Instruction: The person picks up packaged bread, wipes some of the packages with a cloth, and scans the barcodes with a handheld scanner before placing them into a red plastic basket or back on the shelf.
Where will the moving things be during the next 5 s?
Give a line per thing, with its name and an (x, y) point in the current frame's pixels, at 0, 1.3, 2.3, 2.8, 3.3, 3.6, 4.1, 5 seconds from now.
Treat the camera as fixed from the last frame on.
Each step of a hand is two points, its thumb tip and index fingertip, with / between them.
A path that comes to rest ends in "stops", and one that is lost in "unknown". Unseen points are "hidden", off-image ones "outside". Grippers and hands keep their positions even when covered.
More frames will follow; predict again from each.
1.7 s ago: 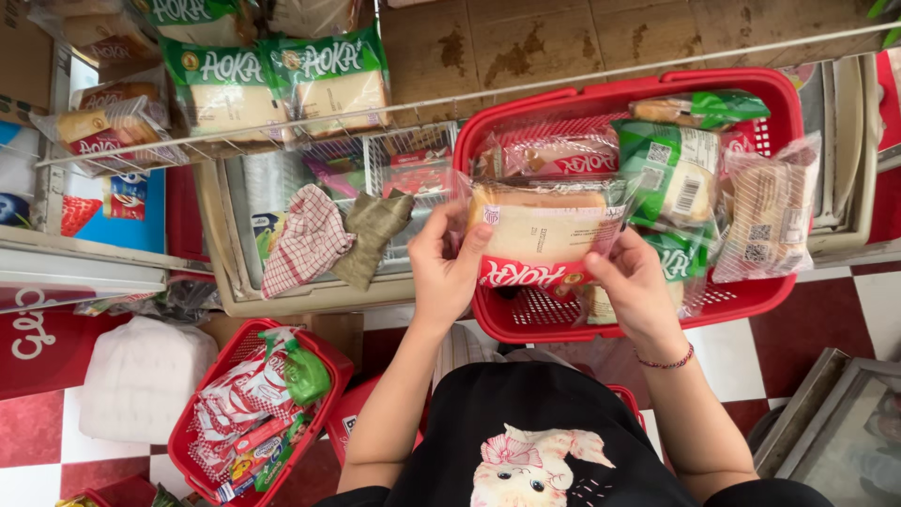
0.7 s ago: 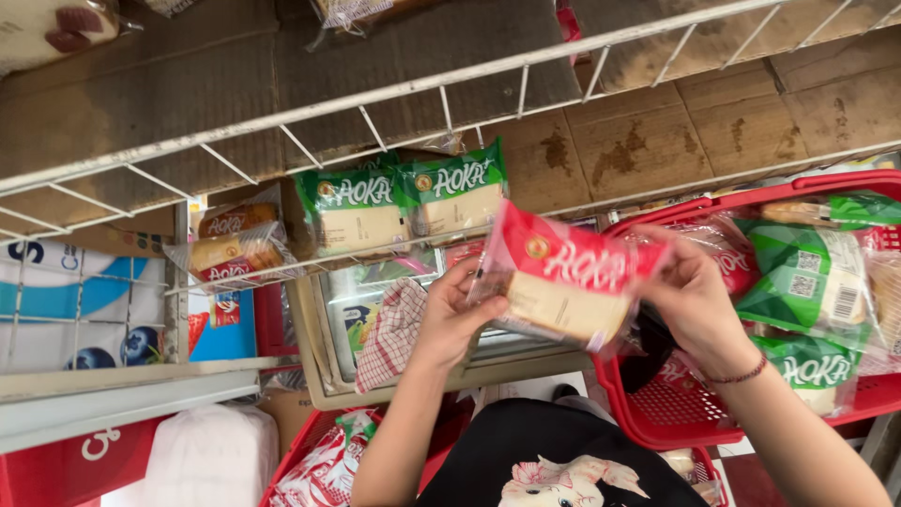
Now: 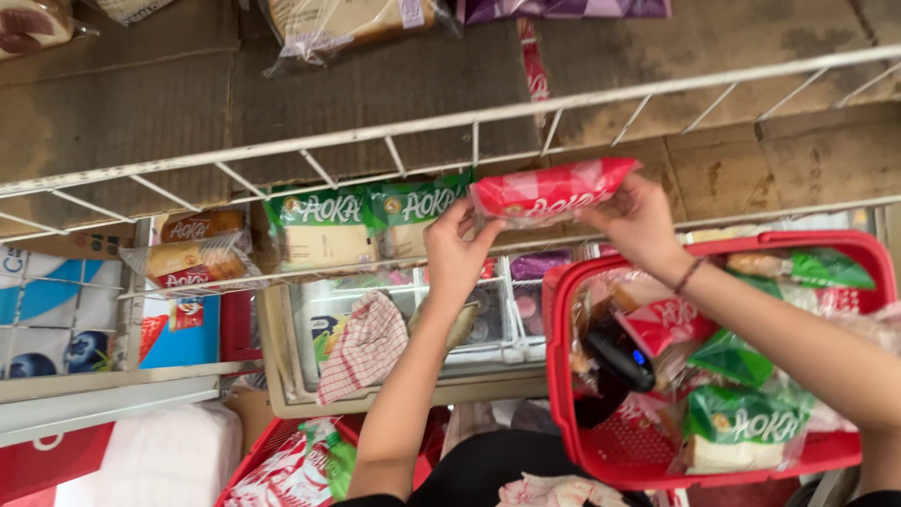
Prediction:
red AOKA bread package: (549, 194) (526, 207) (513, 213) stops
red AOKA bread package: (664, 324) (664, 324) (679, 323) (696, 346) (670, 402) (607, 405) (531, 435) (461, 431)
olive green cloth: (463, 321) (463, 321) (463, 321) (463, 321) (463, 321) (463, 321) (436, 331) (402, 392)
green AOKA bread package: (739, 345) (739, 345) (751, 321) (739, 314) stops
left hand: (501, 220)/(486, 199) (489, 236)/(474, 217) (668, 344)/(663, 340) (707, 355)/(698, 359) outside outside (435, 370)/(430, 325) (410, 430)/(399, 382)
right hand: (579, 213)/(586, 190) (565, 234)/(582, 215) (717, 371)/(731, 332) (724, 364)/(744, 339) (808, 406)/(702, 364) (658, 374)/(622, 352) (576, 413)/(555, 388) (487, 405)/(475, 390)

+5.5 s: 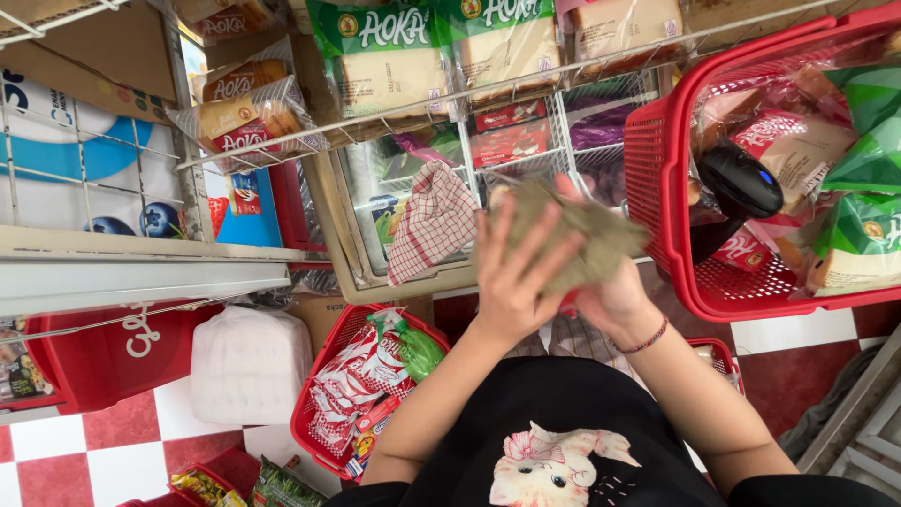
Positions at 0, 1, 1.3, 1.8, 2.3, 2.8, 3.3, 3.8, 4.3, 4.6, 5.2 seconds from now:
red AOKA bread package: (570, 293) (556, 231) (567, 230) (532, 272) (554, 257) (600, 219) (603, 250) (557, 240) (492, 224) (479, 228) (513, 235)
olive green cloth: (570, 239) (521, 295) (522, 322) (446, 234) (471, 257) (512, 305) (528, 207) (487, 249) stops
red and white checkered cloth: (432, 221) (432, 221) (432, 221) (432, 221) (432, 221) (432, 221) (432, 221) (437, 200) (508, 265) (500, 254) (426, 240)
left hand: (576, 277)/(575, 236) (520, 309)/(526, 286) (509, 322)/(528, 299) (491, 238)/(468, 194) (530, 259)/(501, 221) (517, 285)/(529, 268) (547, 208)/(544, 178) (446, 230)/(432, 198) (533, 301)/(507, 267) (517, 297)/(494, 263) (482, 301)/(447, 255)
right hand: (606, 211)/(560, 179) (602, 225)/(558, 211) (613, 212)/(587, 199) (557, 250)/(521, 244) (581, 225)/(540, 222) (702, 207)/(637, 176) (657, 238)/(636, 217) (597, 226)/(578, 209) (545, 238)/(511, 236) (545, 240)/(507, 233) (572, 228)/(553, 206)

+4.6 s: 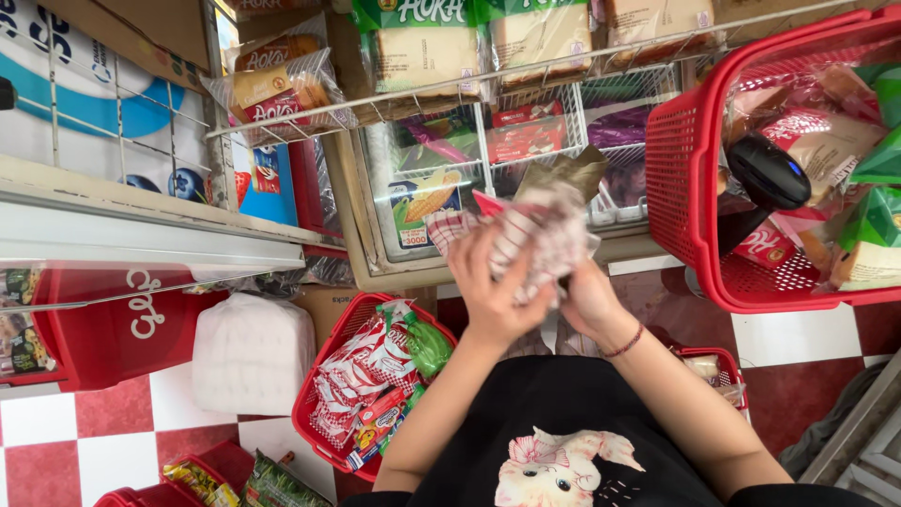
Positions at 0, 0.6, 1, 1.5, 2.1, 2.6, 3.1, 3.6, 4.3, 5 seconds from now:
red AOKA bread package: (507, 214) (540, 224) (552, 236) (558, 271) (570, 247) (607, 245) (617, 252) (616, 236) outside outside
red and white checkered cloth: (528, 239) (454, 228) (540, 310) (522, 255) (547, 258) (511, 263) (483, 181) (490, 180) stops
black handheld barcode scanner: (769, 172) (769, 172) (769, 172) (769, 172) (769, 172) (769, 172) (769, 172) (769, 172) (794, 184) (840, 200)
left hand: (543, 281)/(524, 246) (508, 284)/(474, 239) (533, 330)/(543, 315) (549, 280)/(513, 232) (556, 285)/(533, 243) (518, 279)/(529, 274) (513, 230)/(501, 156) (579, 266)/(570, 235) (787, 250)/(751, 215) (842, 247)/(822, 228)
right hand: (573, 229)/(533, 222) (601, 218)/(581, 197) (587, 213)/(549, 217) (563, 242)/(526, 235) (575, 238)/(537, 224) (677, 216)/(623, 198) (707, 233)/(666, 208) (667, 284)/(680, 219) outside outside

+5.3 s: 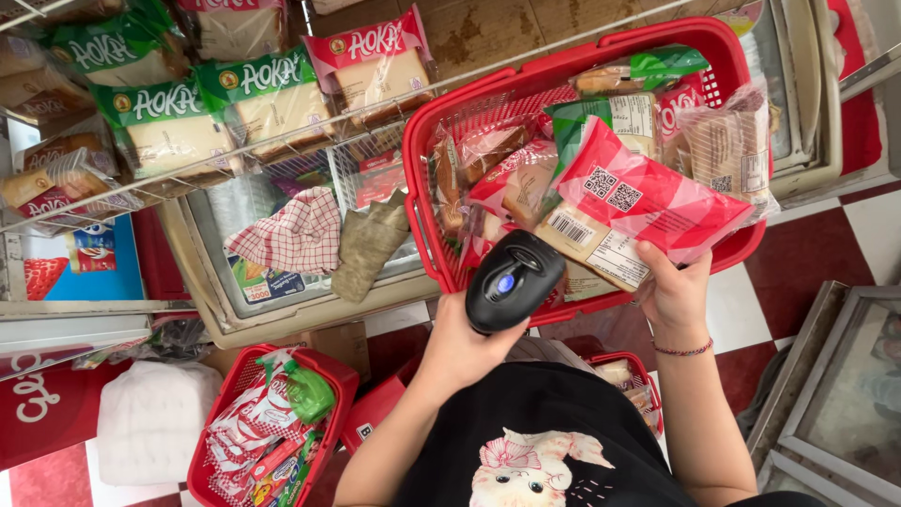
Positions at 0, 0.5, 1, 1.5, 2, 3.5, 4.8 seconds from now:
red AOKA bread package: (636, 208) (650, 206) (623, 205) (512, 238) (422, 173) (392, 53) (400, 74)
black handheld barcode scanner: (512, 282) (488, 219) (486, 193) (506, 193) stops
left hand: (525, 319)/(518, 302) (509, 270)/(470, 216) (522, 249)/(497, 186) (473, 243)/(450, 216) (392, 206)/(393, 200) (362, 84)/(350, 73) (369, 114)/(351, 99)
right hand: (642, 242)/(660, 211) (652, 241)/(674, 209) (657, 236)/(649, 207) (587, 218)/(556, 190) (438, 237)/(454, 183) (435, 69)/(436, 44) (443, 102)/(460, 61)

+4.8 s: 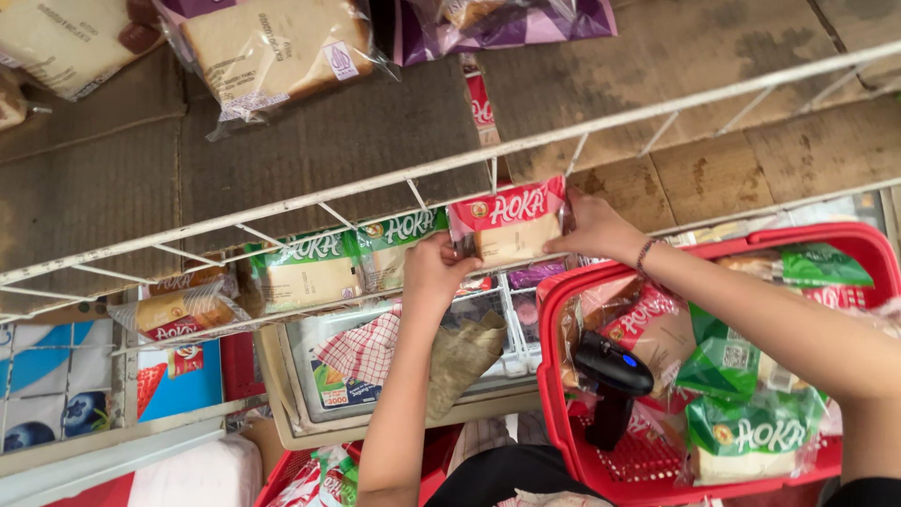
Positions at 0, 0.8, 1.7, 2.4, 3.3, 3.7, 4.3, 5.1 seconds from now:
red AOKA bread package: (650, 332) (650, 332) (659, 345) (654, 339) (616, 428) (577, 409) (496, 416) (415, 401)
olive green cloth: (462, 359) (462, 359) (462, 359) (462, 359) (462, 359) (469, 352) (414, 406) (431, 467)
black handheld barcode scanner: (611, 365) (630, 375) (602, 371) stops
green AOKA bread package: (739, 361) (746, 327) (726, 322) (715, 306) (730, 302) stops
left hand: (477, 263)/(458, 243) (628, 376)/(635, 350) (660, 401)/(658, 377) (631, 336)/(619, 341) (593, 505)/(558, 435) (478, 394)/(464, 355) (420, 437)/(401, 397) (415, 485)/(421, 471)
right hand: (547, 250)/(563, 205) (695, 382)/(716, 343) (734, 395)/(742, 376) (714, 392)/(726, 375) (656, 436)/(630, 374) (627, 406)/(613, 372) (522, 427)/(516, 393) (465, 409)/(437, 365)

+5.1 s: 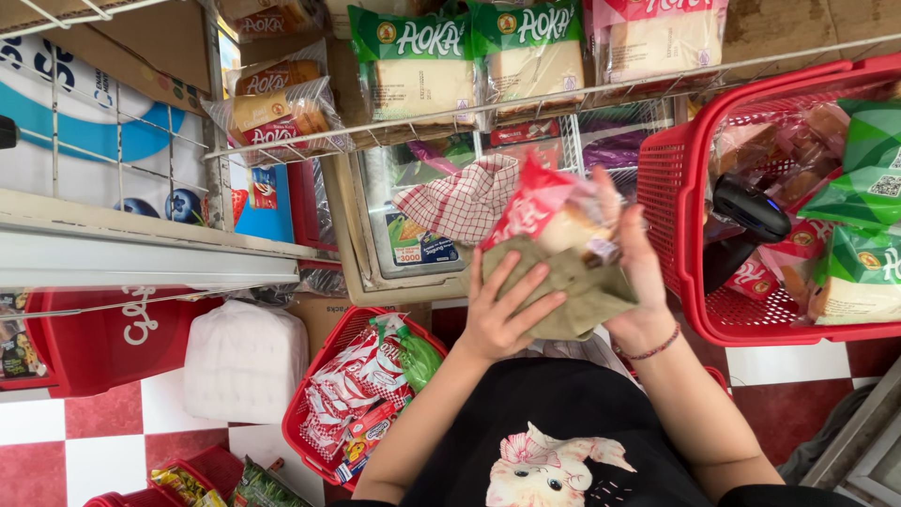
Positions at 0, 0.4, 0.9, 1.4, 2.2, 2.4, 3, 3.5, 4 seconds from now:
red AOKA bread package: (560, 214) (546, 237) (558, 234) (534, 278) (578, 215) (629, 226) (640, 271) (581, 258) (555, 262)
olive green cloth: (566, 289) (493, 290) (535, 311) (477, 226) (541, 277) (529, 261) (591, 202) (542, 198) (542, 198)
red and white checkered cloth: (462, 200) (462, 200) (462, 200) (462, 200) (462, 200) (462, 200) (462, 200) (470, 204) (515, 237)
left hand: (539, 311)/(557, 290) (498, 289)/(496, 252) (523, 331)/(549, 312) (508, 254)/(490, 211) (551, 306)/(564, 287) (525, 289)/(539, 270) (572, 227)/(564, 189) (464, 225)/(454, 185) (526, 263)/(516, 219)
right hand: (642, 205)/(594, 172) (643, 206)/(592, 177) (594, 220)/(577, 214) (548, 258)/(527, 241) (637, 205)/(592, 185) (736, 203)/(672, 163) (681, 268)/(668, 243) (611, 246)/(601, 226) (562, 242)/(540, 227)

